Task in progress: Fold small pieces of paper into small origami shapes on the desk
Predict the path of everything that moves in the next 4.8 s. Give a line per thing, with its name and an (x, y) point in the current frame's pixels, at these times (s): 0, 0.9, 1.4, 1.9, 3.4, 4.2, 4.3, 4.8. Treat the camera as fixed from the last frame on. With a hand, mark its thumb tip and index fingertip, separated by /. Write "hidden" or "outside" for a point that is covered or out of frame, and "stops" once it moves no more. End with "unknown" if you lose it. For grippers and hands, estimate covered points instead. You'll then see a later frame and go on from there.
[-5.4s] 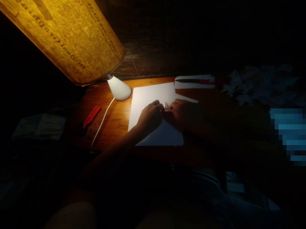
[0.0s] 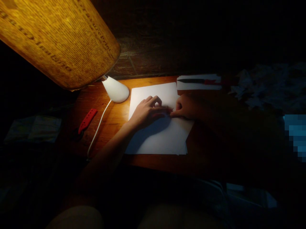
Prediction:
small white origami paper: (170, 113) (171, 114) (168, 112) (171, 112) (168, 107) (168, 110) (170, 112) (169, 115)
left hand: (164, 116)/(168, 110) (167, 114)/(170, 115) (161, 117)/(167, 119) (160, 117)/(168, 116) (173, 111)/(165, 114) (165, 109)/(169, 109) (166, 109)/(170, 110) (167, 111)/(170, 112)

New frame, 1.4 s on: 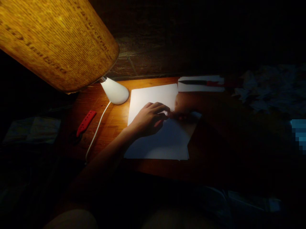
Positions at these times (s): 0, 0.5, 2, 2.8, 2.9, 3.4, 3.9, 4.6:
left hand: (161, 120)/(168, 122) (160, 120)/(168, 119) (174, 115)/(165, 117) (165, 112)/(170, 113) (166, 113)/(171, 113) (168, 114)/(170, 116) (161, 111)/(169, 110) (170, 114)/(168, 114)

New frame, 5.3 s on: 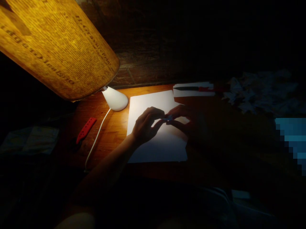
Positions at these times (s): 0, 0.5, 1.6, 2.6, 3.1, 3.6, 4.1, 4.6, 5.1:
small white origami paper: (168, 118) (169, 114) (168, 113) (165, 116) (165, 122) (164, 123) (163, 120) (162, 118) (164, 121)
left hand: (165, 120)/(165, 118) (169, 120)/(164, 119) (168, 115)/(164, 122) (169, 118)/(166, 127) (163, 122)/(168, 120) (164, 124)/(163, 126) (167, 121)/(165, 124) (169, 120)/(167, 121) (168, 124)/(162, 131)
right hand: (165, 122)/(167, 120) (168, 117)/(173, 116) (168, 114)/(170, 117) (167, 118)/(170, 122) (169, 127)/(165, 119) (168, 123)/(164, 128) (165, 120)/(167, 122) (167, 118)/(170, 120) (163, 124)/(166, 119)

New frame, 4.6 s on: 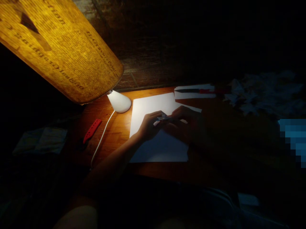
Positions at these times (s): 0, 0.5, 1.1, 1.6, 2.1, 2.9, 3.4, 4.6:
small white origami paper: (163, 119) (165, 122) (166, 127) (165, 126) (166, 126) (165, 123) (166, 121) (167, 119)
left hand: (170, 121)/(168, 123) (169, 126)/(163, 131) (167, 130)/(163, 135) (172, 129)/(164, 136) (172, 130)/(166, 138) (169, 125)/(166, 134) (169, 122)/(163, 132) (167, 119)/(162, 127)
right hand: (167, 119)/(170, 121) (164, 125)/(166, 120) (166, 128)/(166, 129) (164, 127)/(167, 124) (164, 125)/(169, 125) (163, 127)/(170, 129) (163, 127)/(171, 129) (162, 124)/(167, 126)

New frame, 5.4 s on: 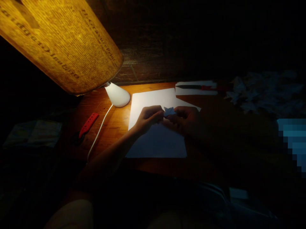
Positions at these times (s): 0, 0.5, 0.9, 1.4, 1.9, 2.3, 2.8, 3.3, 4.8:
small white origami paper: (169, 113) (169, 113) (168, 115) (166, 115) (166, 119) (165, 119) (167, 118) (165, 115) (166, 118)
left hand: (166, 111)/(162, 119) (167, 112)/(160, 119) (164, 111)/(161, 116) (167, 113)/(158, 116) (169, 120)/(165, 118) (168, 120)/(160, 118) (169, 122)/(164, 119) (166, 116)/(160, 116) (167, 123)/(165, 119)
right hand: (163, 116)/(169, 120) (166, 116)/(169, 118) (164, 120)/(171, 122) (164, 117)/(168, 118) (164, 123)/(169, 121) (163, 120)/(169, 120) (165, 117)/(173, 120) (165, 116)/(170, 119) (169, 116)/(173, 120)

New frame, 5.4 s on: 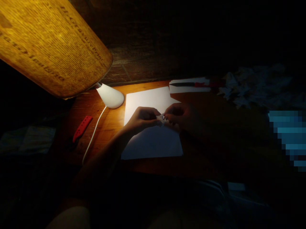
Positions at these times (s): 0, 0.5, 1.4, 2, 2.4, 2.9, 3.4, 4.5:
small white origami paper: (161, 119) (159, 111) (159, 110) (160, 110) (160, 111) (160, 112) (158, 113) (158, 118)
left hand: (163, 124)/(159, 120) (159, 115)/(156, 114) (158, 112)/(155, 113) (162, 115)/(156, 114) (162, 116)/(156, 114) (162, 117)/(157, 113) (159, 118)/(157, 116) (153, 109)/(155, 111)
right hand: (163, 116)/(165, 117) (165, 107)/(166, 111) (160, 118)/(166, 121) (162, 117)/(163, 117) (163, 117)/(168, 119) (161, 119)/(163, 120) (164, 113)/(162, 113) (171, 107)/(170, 107)

